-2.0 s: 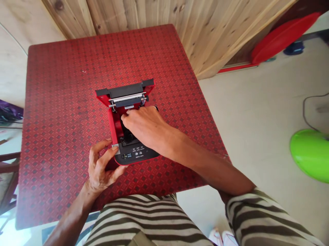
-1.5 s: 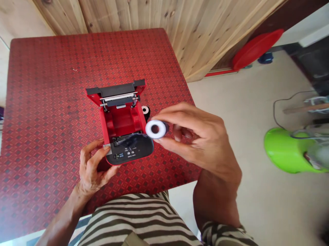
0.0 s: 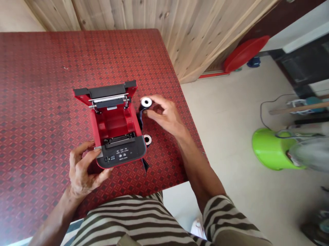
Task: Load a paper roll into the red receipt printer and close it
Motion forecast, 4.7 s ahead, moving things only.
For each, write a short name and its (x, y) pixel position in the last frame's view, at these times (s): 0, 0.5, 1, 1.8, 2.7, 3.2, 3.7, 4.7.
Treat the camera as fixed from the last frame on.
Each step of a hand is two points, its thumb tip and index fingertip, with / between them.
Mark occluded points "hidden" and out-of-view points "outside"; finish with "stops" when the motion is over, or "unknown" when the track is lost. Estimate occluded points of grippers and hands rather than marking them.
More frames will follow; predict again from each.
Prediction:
black paper roll with narrow core: (146, 104) (114, 130) (116, 127) (115, 128) hidden hidden hidden (116, 127)
left hand: (111, 162)/(99, 149) (111, 164)/(99, 151) (111, 164)/(100, 151) (81, 127)/(57, 84) (120, 162)/(115, 137) (112, 167)/(97, 152) (110, 164)/(100, 152) (108, 161)/(99, 151)
right hand: (143, 112)/(141, 102) (120, 130)/(117, 132) (118, 124)/(115, 126) (122, 138)/(119, 141) (140, 140)/(136, 135) (147, 118)/(143, 118) stops

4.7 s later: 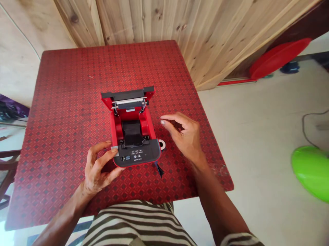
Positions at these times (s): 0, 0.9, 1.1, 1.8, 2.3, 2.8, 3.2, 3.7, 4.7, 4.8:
black paper roll with wide core: (161, 145) (161, 145) (161, 145) (161, 145) (170, 138) (130, 129) (133, 130) (130, 130) hidden hidden
black paper roll with narrow core: (132, 129) (132, 131) (170, 108) (156, 114) stops
left hand: (122, 161)/(115, 150) (123, 162)/(114, 147) (123, 162)/(114, 146) (125, 161)/(115, 144) (125, 163)/(115, 145) (124, 164)/(115, 146) (123, 166)/(115, 147) (123, 166)/(112, 149) (136, 168)/(130, 141) (134, 164)/(130, 140)
right hand: (163, 120)/(160, 121) (136, 132)/(128, 128) (161, 119)/(167, 105) (168, 135)/(165, 129) (166, 145)/(160, 132) (134, 128)/(131, 131) (134, 127)/(133, 130) (134, 148)/(125, 149) (139, 154)/(129, 151) (140, 156)/(132, 149)

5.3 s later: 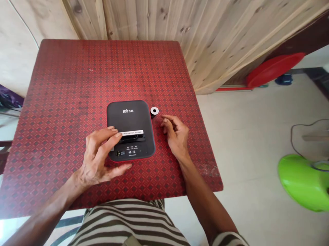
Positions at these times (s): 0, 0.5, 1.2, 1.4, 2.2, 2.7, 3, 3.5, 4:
black paper roll with wide core: hidden hidden hidden (128, 126) (126, 125) (167, 136) (155, 139) stops
black paper roll with narrow core: (154, 111) (154, 111) (154, 111) (154, 111) (154, 111) (154, 111) (154, 111) (154, 112) (134, 125)
left hand: (129, 162)/(121, 136) (117, 159)/(110, 146) (117, 158)/(110, 144) (116, 158)/(110, 144) (118, 157)/(111, 143) (118, 157)/(110, 142) (122, 157)/(110, 138) (122, 156)/(111, 134) (122, 158)/(111, 134)
right hand: (166, 118)/(161, 117) (161, 120)/(157, 121) (161, 121)/(158, 121) (161, 121)/(158, 121) (125, 119)/(120, 118) (162, 143)/(166, 133) (152, 143)/(151, 137) (154, 119)/(154, 106) (142, 131)/(132, 124)

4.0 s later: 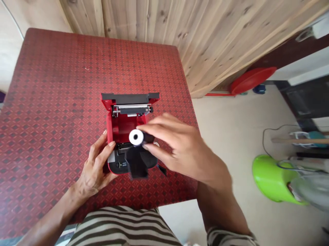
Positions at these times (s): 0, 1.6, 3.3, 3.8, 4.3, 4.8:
black paper roll with narrow core: (140, 137) (128, 132) hidden hidden (129, 135) (127, 134)
left hand: (121, 167)/(111, 144) (113, 153)/(99, 79) (120, 174)/(112, 159) (118, 171)/(112, 157) (118, 168)/(113, 157) (118, 169)/(109, 155)
right hand: (147, 143)/(137, 135) (144, 149)/(134, 154) unknown

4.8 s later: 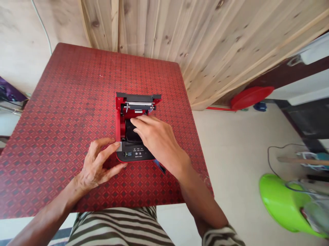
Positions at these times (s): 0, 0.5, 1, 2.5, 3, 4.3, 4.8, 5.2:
black paper roll with narrow core: (133, 129) (132, 128) (153, 125) hidden hidden (157, 119) stops
left hand: (122, 161)/(117, 143) (123, 160)/(120, 141) (128, 161)/(120, 136) (127, 159)/(120, 135) (126, 160)/(120, 136) (125, 159)/(119, 135) (134, 129)/(125, 81) (138, 171)/(136, 131)
right hand: (137, 127)/(131, 127) (136, 122)/(129, 120) (153, 131)/(152, 119) (141, 131)/(135, 130) (135, 123)/(133, 129) (143, 138)/(136, 141) (147, 147)/(139, 144) (145, 150)/(140, 144)

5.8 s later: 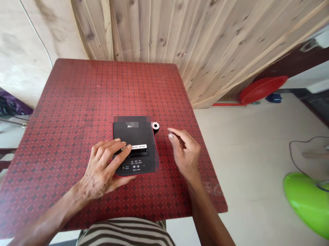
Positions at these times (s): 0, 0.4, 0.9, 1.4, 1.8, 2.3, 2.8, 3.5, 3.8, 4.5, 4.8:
black paper roll with wide core: hidden hidden hidden hidden (132, 140) (132, 140) (129, 137) (181, 150) (164, 152) (163, 152) hidden
black paper roll with narrow core: (155, 127) (155, 127) (155, 127) (155, 127) (155, 127) (155, 127) (155, 127) (155, 127) (155, 127) (165, 119) (141, 141)
left hand: (132, 171)/(132, 149) (122, 173)/(116, 159) (120, 172)/(116, 157) (122, 172)/(116, 158) (123, 171)/(117, 157) (122, 172)/(114, 156) (126, 170)/(116, 149) (124, 169)/(114, 143) (124, 169)/(114, 143) (125, 170)/(116, 144) (126, 170)/(116, 144)
right hand: (172, 135)/(167, 130) (165, 134)/(161, 133) (164, 134)/(161, 134) (164, 135)/(161, 134) (164, 134)/(161, 134) (142, 147)/(137, 145) (133, 134)/(126, 131) (177, 155)/(177, 144) (164, 159)/(159, 148) (164, 125)/(159, 116) (145, 143)/(138, 139)

